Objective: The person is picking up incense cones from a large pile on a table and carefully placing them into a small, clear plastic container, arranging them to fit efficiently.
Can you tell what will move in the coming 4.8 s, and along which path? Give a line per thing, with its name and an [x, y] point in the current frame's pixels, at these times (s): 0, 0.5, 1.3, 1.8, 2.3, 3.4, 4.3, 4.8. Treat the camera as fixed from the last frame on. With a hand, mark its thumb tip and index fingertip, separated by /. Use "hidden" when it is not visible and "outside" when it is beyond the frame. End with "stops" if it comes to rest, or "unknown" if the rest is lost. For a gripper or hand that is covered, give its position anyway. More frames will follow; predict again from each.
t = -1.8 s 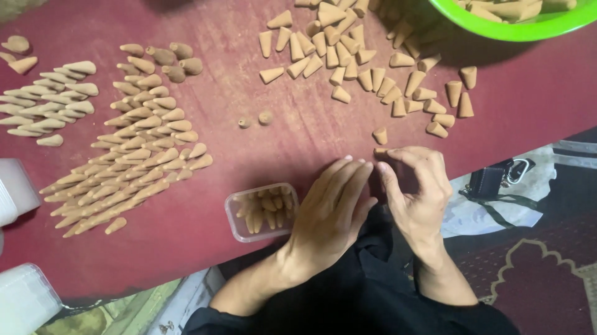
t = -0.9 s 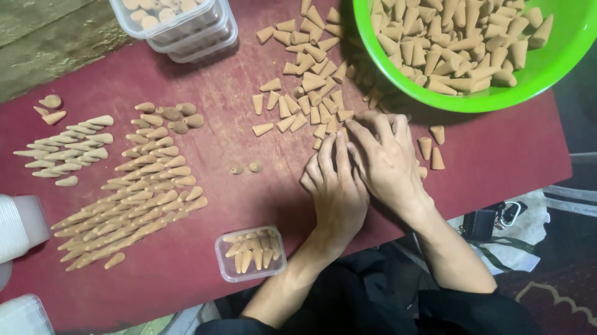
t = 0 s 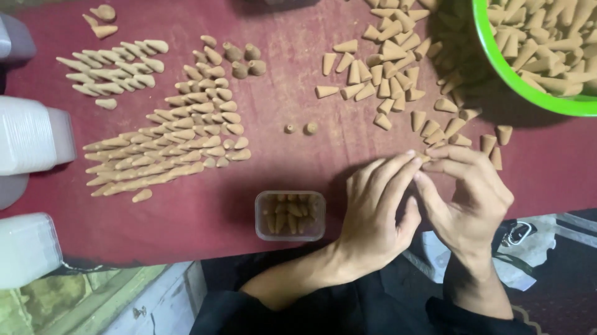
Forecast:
tan incense cone: [423, 159] [306, 216] [294, 208] [306, 207] stops
tan incense cone: [467, 154] [467, 154] [467, 154] [467, 154] [467, 154] [467, 154] [462, 158] [403, 203]
left hand: [411, 199]/[418, 161] [293, 226]/[288, 216] [290, 217]/[287, 213] [289, 217]/[290, 213] [291, 217]/[287, 216] [427, 224]/[423, 197] [464, 182]/[475, 157] [387, 230]/[407, 215]
right hand: [416, 166]/[429, 163] [301, 229]/[308, 219] [298, 215]/[298, 218] [301, 222]/[309, 214] [298, 221]/[300, 211] [441, 182]/[458, 176] [466, 162]/[477, 152] [403, 207]/[413, 198]

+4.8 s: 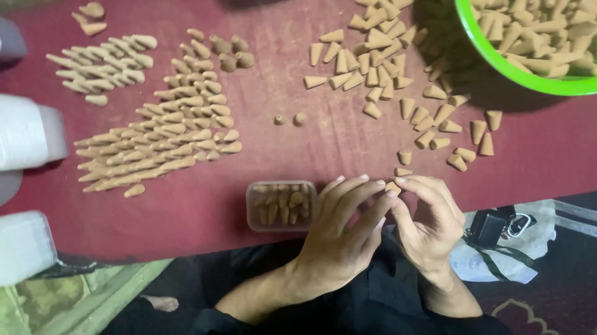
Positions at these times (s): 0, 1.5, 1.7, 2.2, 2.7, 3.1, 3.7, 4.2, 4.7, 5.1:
tan incense cone: [393, 188] [297, 215] [297, 212] [295, 212] [296, 212] [296, 212] [296, 212] [296, 212] hidden hidden
tan incense cone: [450, 127] [450, 127] [450, 127] [450, 127] [450, 127] [450, 127] [446, 125] [432, 166] [310, 201] [286, 200]
left hand: [375, 213]/[393, 196] [288, 228]/[286, 218] [294, 229]/[290, 216] [296, 229]/[289, 217] [338, 229]/[341, 220] [428, 205]/[434, 180] [459, 161]/[444, 130] [440, 214]/[436, 173] [309, 237]/[288, 210] [271, 214]/[270, 202]
right hand: [391, 191]/[400, 180] [293, 231]/[298, 211] [295, 231]/[297, 215] [296, 231]/[296, 213] [355, 198]/[361, 188] [440, 159]/[451, 151] [457, 131]/[457, 122] [434, 172]/[444, 162] [302, 213]/[302, 196] [275, 211]/[275, 192]

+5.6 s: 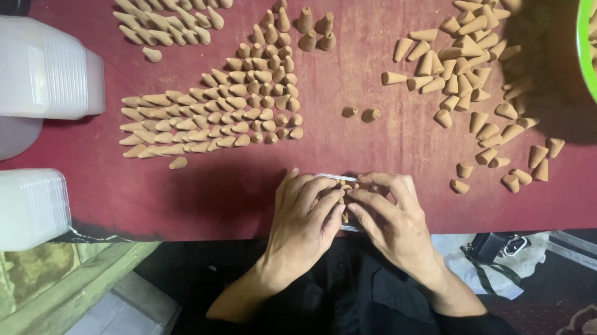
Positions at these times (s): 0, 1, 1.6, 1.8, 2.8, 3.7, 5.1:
small clear plastic container: [336, 202] [341, 202] [346, 204] [348, 204] [348, 204] [348, 204] [342, 203]
tan incense cone: [433, 86] [433, 86] [433, 86] [433, 86] hidden [381, 200] [343, 210]
left hand: [342, 204]/[341, 193] [339, 202]/[343, 195] [401, 205]/[398, 198] [418, 198]/[419, 179] [419, 109]/[424, 88] [383, 203]/[385, 191] [341, 215]/[334, 208]
right hand: [351, 208]/[352, 190] [346, 218]/[354, 197] [414, 195]/[431, 183] [440, 179]/[455, 164] [440, 91]/[445, 83] [383, 207]/[391, 192] [347, 213]/[346, 216]

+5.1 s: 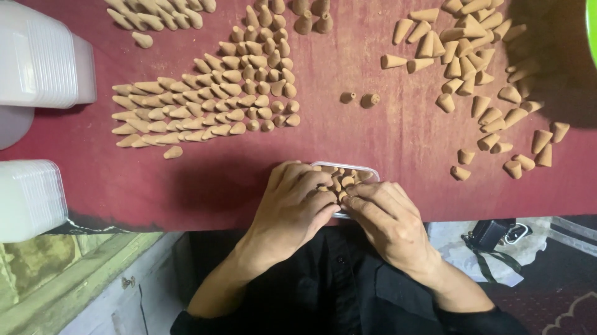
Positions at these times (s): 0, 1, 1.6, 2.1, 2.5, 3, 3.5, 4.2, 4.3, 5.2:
left hand: [341, 202]/[333, 195] [349, 187]/[346, 194] [345, 207]/[334, 200] [345, 207]/[335, 203] [352, 227]/[342, 197] [344, 217]/[332, 193] [343, 216]/[334, 192] [359, 218]/[353, 178] [358, 214]/[353, 177] [460, 224]/[469, 207]
right hand: [347, 200]/[346, 203] [349, 198]/[346, 202] [351, 201]/[349, 205] [352, 201]/[348, 201] [353, 209]/[355, 204] [350, 218]/[353, 198] [348, 226]/[355, 199] [354, 209]/[366, 182] [355, 208]/[366, 181] [452, 174]/[470, 167]

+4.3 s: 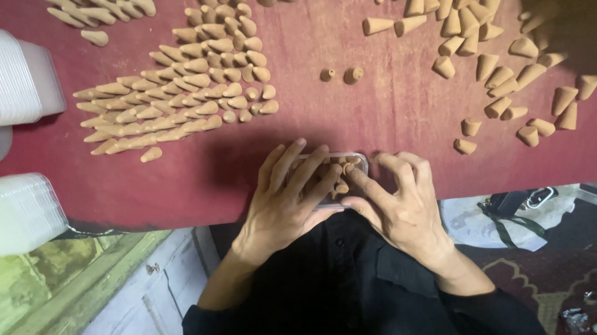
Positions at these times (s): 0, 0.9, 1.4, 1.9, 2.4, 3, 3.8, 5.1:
small clear plastic container: [330, 181] [323, 182] stops
tan incense cone: [586, 87] [586, 87] [586, 87] [593, 92] outside [362, 181] [312, 169] hidden
left hand: [349, 204]/[337, 167] [458, 212]/[465, 195] outside/[587, 107] outside outside [373, 223]/[360, 186] [321, 202]/[309, 176] [306, 200]/[293, 178]
right hand: [343, 199]/[352, 169] [450, 154]/[471, 145] outside outside [585, 137]/outside [362, 194]/[365, 176] [310, 185]/[309, 174] [309, 175]/[312, 178]

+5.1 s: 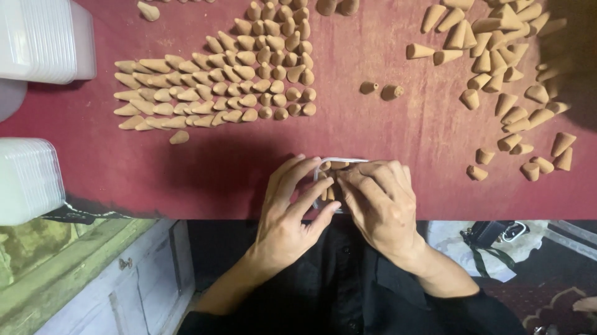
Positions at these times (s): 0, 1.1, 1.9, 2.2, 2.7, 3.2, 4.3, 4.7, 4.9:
small clear plastic container: [349, 185] [354, 187] [352, 186] [351, 186] [351, 185] [353, 184] [357, 183] [362, 185] [362, 185]
left hand: [342, 199]/[333, 176] [336, 209]/[325, 191] [333, 213]/[323, 190] [332, 214]/[322, 191] [334, 213]/[329, 180] [335, 213]/[336, 183] [338, 212]/[339, 184] [368, 184]/[343, 142] [411, 134]/[405, 102]
right hand: [344, 177]/[346, 180] [336, 195]/[332, 201] [338, 210]/[334, 191] [340, 201]/[336, 184] [342, 198]/[341, 183] [353, 197]/[354, 180] [349, 184]/[352, 179] [416, 141]/[423, 139] [447, 94]/[452, 84]

